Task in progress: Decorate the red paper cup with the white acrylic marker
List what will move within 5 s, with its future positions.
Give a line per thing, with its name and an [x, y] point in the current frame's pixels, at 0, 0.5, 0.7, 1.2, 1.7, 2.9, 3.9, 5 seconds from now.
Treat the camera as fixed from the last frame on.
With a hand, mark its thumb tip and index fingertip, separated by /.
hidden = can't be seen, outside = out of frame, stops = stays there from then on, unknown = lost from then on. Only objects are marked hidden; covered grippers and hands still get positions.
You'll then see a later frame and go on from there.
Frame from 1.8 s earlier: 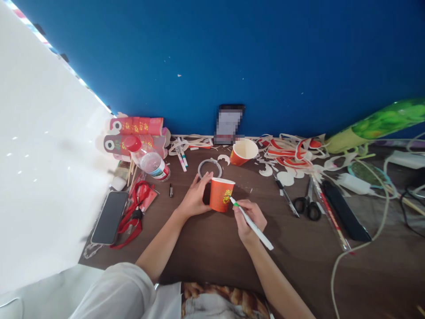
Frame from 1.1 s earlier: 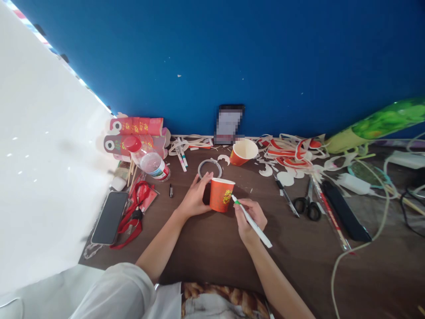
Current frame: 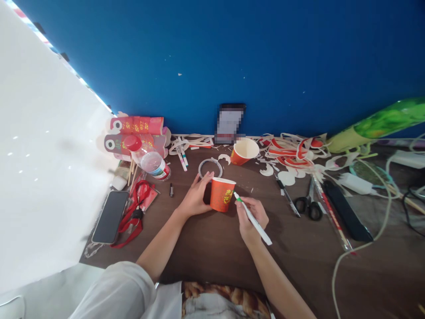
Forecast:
white acrylic marker with green band: [253, 219] [250, 214] [245, 214] [251, 220] [261, 227] [263, 224] [248, 229] [252, 229]
right hand: [238, 201]/[239, 198] [231, 205]/[241, 189] [221, 213]/[237, 191] [232, 207]/[241, 195] [236, 206]/[237, 209] [246, 206]/[236, 211] [229, 213]/[230, 213] [231, 211]/[232, 213]

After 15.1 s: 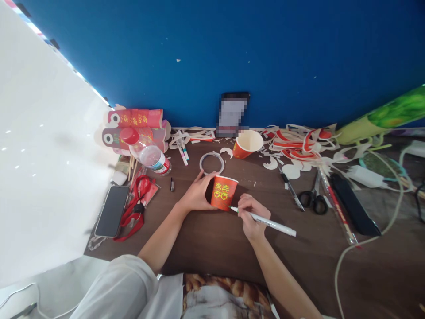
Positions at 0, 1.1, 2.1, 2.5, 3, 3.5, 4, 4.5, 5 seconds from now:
right hand: [240, 207]/[240, 212] [237, 207]/[239, 214] [238, 201]/[239, 201] [237, 201]/[238, 201] [238, 200]/[239, 200] [238, 199]/[238, 199] [239, 197]/[239, 197] stops

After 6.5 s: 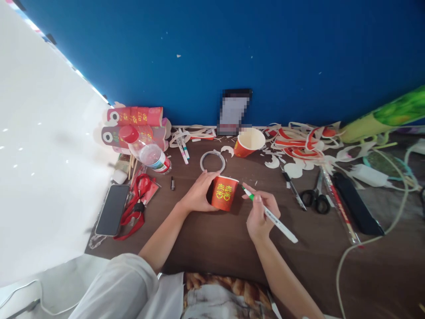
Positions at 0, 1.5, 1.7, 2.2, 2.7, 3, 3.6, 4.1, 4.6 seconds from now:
white acrylic marker with green band: [271, 215] [262, 221] [260, 221] [261, 221] [263, 223] [264, 223] stops
right hand: [255, 196]/[251, 194] [239, 200]/[241, 201] [237, 200]/[239, 201] [239, 200]/[241, 201] [239, 201]/[240, 205] [240, 201]/[241, 205] [242, 203]/[244, 207] stops

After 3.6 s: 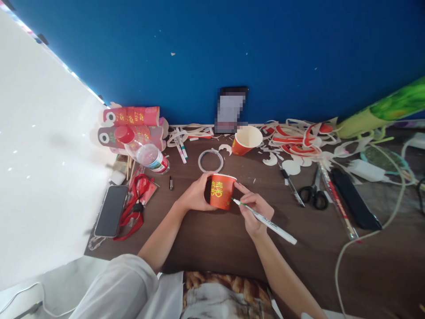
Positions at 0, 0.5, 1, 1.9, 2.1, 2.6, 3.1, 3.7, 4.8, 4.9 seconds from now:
right hand: [240, 201]/[242, 205] [239, 200]/[241, 204] [239, 203]/[240, 205] [236, 204]/[237, 209] [237, 205]/[238, 210] [237, 206]/[238, 211] [235, 208]/[237, 213] [236, 207]/[238, 214] [238, 199]/[239, 200] [238, 199]/[239, 200]

